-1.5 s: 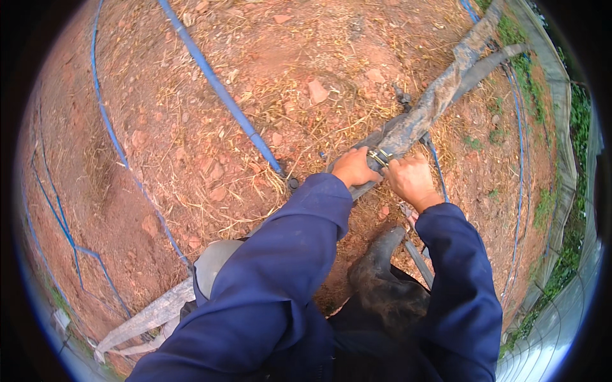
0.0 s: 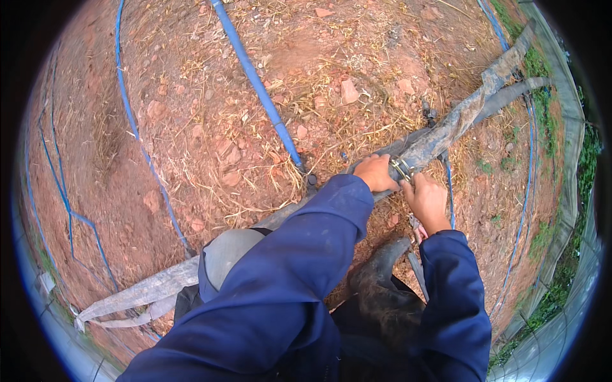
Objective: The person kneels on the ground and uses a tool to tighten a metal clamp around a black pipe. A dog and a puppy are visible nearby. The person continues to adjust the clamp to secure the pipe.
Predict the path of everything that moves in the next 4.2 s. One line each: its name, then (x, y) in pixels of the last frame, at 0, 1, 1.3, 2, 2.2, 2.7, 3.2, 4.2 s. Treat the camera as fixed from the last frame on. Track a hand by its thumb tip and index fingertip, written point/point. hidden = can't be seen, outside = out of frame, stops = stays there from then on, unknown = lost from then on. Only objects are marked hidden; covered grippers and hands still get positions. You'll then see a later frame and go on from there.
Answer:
dusty black flat pipe: (419, 154) (418, 154) (419, 155) (420, 155) (415, 153) (407, 153) stops
metal bolt clamp: (401, 169) (400, 167) (401, 169) (400, 168) (398, 168) (393, 166) (393, 168) (386, 170)
left hand: (397, 190)/(383, 156) (397, 189)/(385, 158) (396, 190)/(385, 161) (398, 189)/(384, 159) (394, 190)/(383, 161) (385, 178)/(379, 153) (386, 166)/(394, 181) (391, 180)/(376, 192)
right hand: (404, 180)/(416, 186) (402, 179)/(414, 184) (410, 174)/(403, 187) (404, 178)/(410, 186) (409, 176)/(403, 189) (472, 229)/(472, 228) (454, 195)/(451, 196) (401, 133)/(404, 133)

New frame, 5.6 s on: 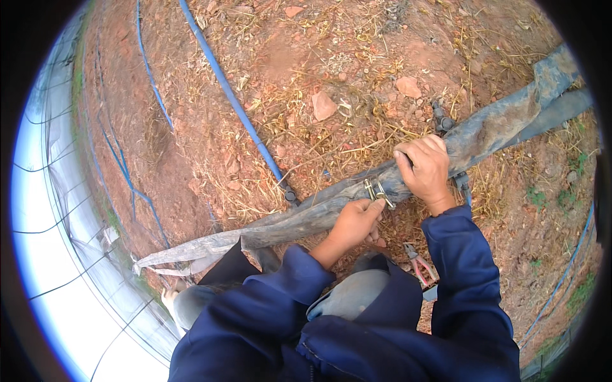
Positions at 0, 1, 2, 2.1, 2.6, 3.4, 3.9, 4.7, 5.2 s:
dusty black flat pipe: (394, 182) (392, 180) (392, 180) (392, 180) (398, 190) (407, 184) (415, 185) (422, 181) (421, 180)
metal bolt clamp: (379, 192) (380, 191) (381, 190) (381, 189) (384, 197) (386, 198) (389, 205) (403, 192) (401, 195)
left hand: (380, 199)/(380, 215) (374, 193)/(382, 211) (378, 201)/(368, 206) (375, 193)/(381, 210) (384, 201)/(388, 216) (391, 217)/(380, 218) (378, 219)/(371, 184) (386, 216)/(378, 184) (396, 215)/(386, 181)
right hand: (399, 152)/(402, 151) (401, 148)/(403, 147) (401, 149)/(403, 148) (401, 147)/(403, 146) (405, 156)/(407, 153) (391, 186)/(394, 182) (395, 217)/(402, 211) (414, 210)/(424, 212) (407, 209)/(423, 203)

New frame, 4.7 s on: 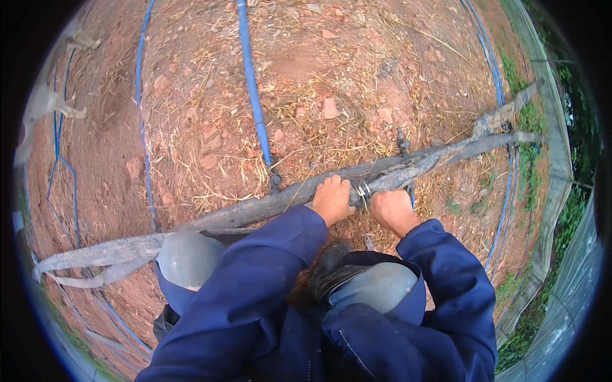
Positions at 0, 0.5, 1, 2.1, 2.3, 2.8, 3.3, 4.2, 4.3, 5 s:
right hand: (375, 205)/(382, 207) (373, 202)/(386, 197) (374, 197)/(378, 208) (378, 197)/(382, 195) (378, 203)/(382, 199) (378, 199)/(383, 198) (372, 197)/(382, 193) (378, 196)/(380, 189) (376, 197)/(380, 191) (369, 184)/(375, 182)

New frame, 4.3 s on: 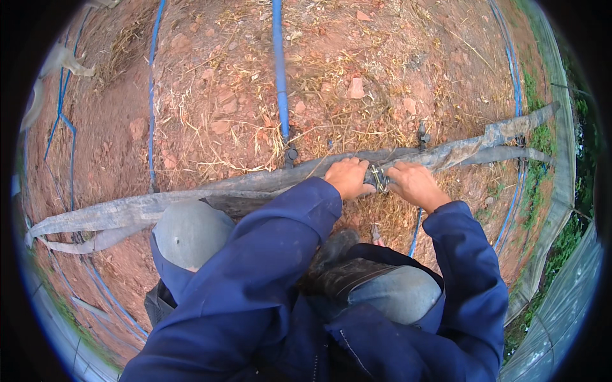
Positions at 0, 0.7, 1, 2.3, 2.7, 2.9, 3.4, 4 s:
metal bolt clamp: (379, 178) (377, 175) (375, 171) (372, 170) stops
left hand: (372, 191)/(364, 165) (372, 189)/(364, 163) (371, 184)/(362, 159) (365, 175)/(359, 162) (359, 172)/(352, 160) (357, 173)/(351, 163) (366, 155)/(354, 147) (377, 162)/(359, 167)
right hand: (390, 186)/(395, 180) (385, 171)/(391, 171) (383, 173)/(384, 167) (371, 158)/(374, 159) (370, 156)/(367, 158) (368, 160)/(371, 161) (402, 150)/(399, 155) (386, 151)/(391, 152)

